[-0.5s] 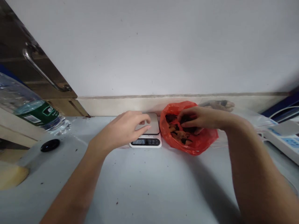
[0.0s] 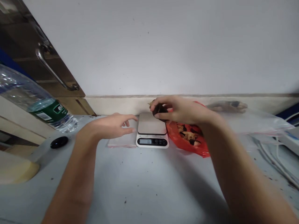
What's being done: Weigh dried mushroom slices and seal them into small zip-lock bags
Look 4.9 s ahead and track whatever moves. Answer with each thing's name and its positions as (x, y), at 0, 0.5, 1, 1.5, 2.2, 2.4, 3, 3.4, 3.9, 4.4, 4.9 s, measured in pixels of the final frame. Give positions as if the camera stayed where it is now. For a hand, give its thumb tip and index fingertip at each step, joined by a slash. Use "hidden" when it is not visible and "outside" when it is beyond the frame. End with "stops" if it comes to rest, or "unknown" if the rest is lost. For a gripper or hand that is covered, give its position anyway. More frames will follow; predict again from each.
handful of dried mushroom slices: (159, 110) (149, 122) (152, 121) (152, 123) stops
small clear zip-lock bag: (122, 138) (122, 138) (122, 138) (122, 138) (122, 138) (122, 138) (122, 138) (121, 137) (124, 132) (127, 129) (128, 126)
left hand: (136, 129)/(137, 121) (133, 128)/(134, 121) (132, 128)/(133, 120) (133, 130)/(133, 120) (132, 130)/(130, 124) (129, 132)/(126, 131) (126, 143)/(125, 137) (122, 147)/(125, 143) (124, 131)/(119, 134) (135, 121)/(128, 115) (125, 118)/(123, 109)
right hand: (157, 115)/(150, 115) (152, 123)/(146, 126) (155, 127)/(146, 129) (160, 131)/(152, 133) (164, 123)/(159, 124) (164, 120)/(158, 122) (155, 121)/(154, 120) (154, 120)/(153, 118) (149, 116)/(147, 116) (137, 120)/(144, 110) (147, 117)/(141, 120)

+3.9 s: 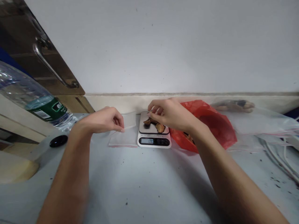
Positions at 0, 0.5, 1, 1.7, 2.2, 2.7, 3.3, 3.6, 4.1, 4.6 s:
small clear zip-lock bag: (124, 131) (128, 128) (129, 125) (138, 118) (135, 122) (138, 124) (140, 126) (141, 125) (135, 125) (136, 123)
left hand: (125, 131)/(120, 133) (137, 120)/(129, 114) (126, 116)/(124, 108) (142, 128)/(142, 100) (140, 131)/(135, 111) (143, 135)/(139, 113) (144, 137)/(141, 116) (147, 136)/(144, 116) (148, 129)/(144, 115) (142, 130)/(137, 111)
right hand: (151, 115)/(149, 115) (139, 119)/(146, 109) (149, 116)/(142, 119) (137, 108)/(141, 115) (156, 127)/(149, 127) (159, 120)/(151, 120) (164, 119)/(153, 113) (159, 112)/(151, 110) (144, 118)/(139, 118) (158, 127)/(147, 123)

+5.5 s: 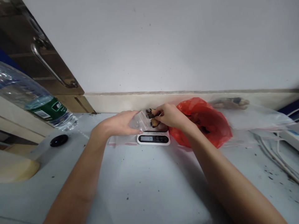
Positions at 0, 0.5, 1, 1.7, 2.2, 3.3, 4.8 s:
handful of dried mushroom slices: (153, 118) (153, 119) (153, 115) (149, 114) (147, 114) hidden (153, 129)
small clear zip-lock bag: (139, 123) (134, 123) (133, 123) (132, 123) (137, 122) (133, 116) (151, 122)
right hand: (161, 120)/(154, 122) (150, 115)/(142, 109) (157, 123)/(151, 121) (151, 119)/(144, 120) (151, 115)/(141, 108) (150, 113)/(141, 113) (144, 111)/(157, 118)

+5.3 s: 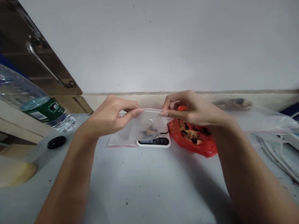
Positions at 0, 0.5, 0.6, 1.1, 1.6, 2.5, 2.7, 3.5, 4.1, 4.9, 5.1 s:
handful of dried mushroom slices: (149, 132) (151, 131) (151, 130) (177, 123) hidden hidden (230, 106) stops
small clear zip-lock bag: (149, 125) (154, 125) (154, 124) (207, 110) (250, 109) (241, 118) stops
handful of dried mushroom slices: hidden hidden hidden hidden hidden hidden hidden (187, 125) (206, 119) (153, 120) (156, 123)
left hand: (139, 109)/(131, 122) (142, 109)/(135, 122) (145, 109)/(139, 119) (211, 81)/(207, 90) (209, 130)/(208, 131) (195, 121)/(193, 127) (174, 118)/(171, 126) (155, 116)/(152, 118) (150, 130)/(151, 123) (131, 126)/(134, 118) (133, 126)/(135, 119)
right hand: (160, 114)/(168, 118) (176, 110)/(177, 114) (178, 110)/(179, 114) (204, 110)/(186, 109) (241, 123)/(228, 105) (238, 100)/(222, 108) (193, 136)/(185, 128) (194, 130)/(181, 127) (200, 126)/(197, 121) (154, 125)/(144, 113) (154, 121)/(146, 112)

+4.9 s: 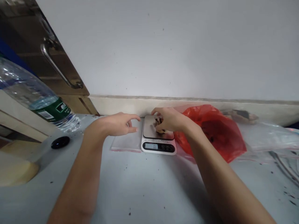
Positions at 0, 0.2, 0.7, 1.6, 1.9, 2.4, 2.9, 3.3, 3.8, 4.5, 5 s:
handful of dried mushroom slices: (159, 124) (163, 128) (162, 126) (162, 126) (162, 126) (162, 126) (162, 126) (160, 125) (164, 123) (153, 118) (140, 108)
small clear zip-lock bag: (127, 141) (127, 141) (127, 141) (127, 141) (126, 139) (135, 124) (147, 114) (137, 126) (139, 129) (141, 117) (134, 108)
left hand: (138, 130)/(139, 122) (139, 130)/(141, 122) (143, 131)/(143, 124) (130, 153)/(133, 145) (128, 138)/(128, 140) (144, 109)/(138, 100) (153, 130)/(152, 100) (142, 141)/(143, 116) (144, 142)/(147, 119) (151, 130)/(148, 107) (142, 124)/(144, 98)
right hand: (161, 130)/(151, 117) (161, 126)/(152, 116) (175, 138)/(170, 132) (193, 129)/(180, 122) (180, 122)/(173, 118) (145, 117)/(150, 125) (153, 106)/(161, 108) (158, 132)/(153, 123) (165, 128)/(158, 125) (161, 117)/(158, 115) (161, 121)/(157, 122)

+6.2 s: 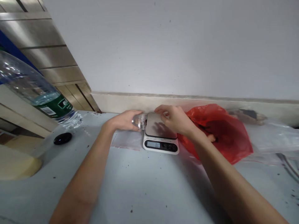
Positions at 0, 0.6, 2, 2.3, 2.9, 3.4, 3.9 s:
handful of dried mushroom slices: (139, 123) (137, 118) (130, 131) (150, 132) (185, 137) (183, 143) (181, 141)
small clear zip-lock bag: (138, 122) (134, 117) (130, 118) (147, 118) (185, 124) (183, 133) (183, 131)
left hand: (140, 130)/(145, 113) (136, 124)/(141, 109) (139, 122)/(143, 99) (157, 121)/(165, 99) (181, 107)/(172, 117) (186, 113)/(180, 126) (188, 112)/(189, 117)
right hand: (163, 116)/(151, 114) (154, 121)/(147, 120) (138, 102)/(131, 96) (172, 114)/(165, 114) (210, 115)/(218, 120) (186, 117)/(191, 123) (191, 119)/(199, 127)

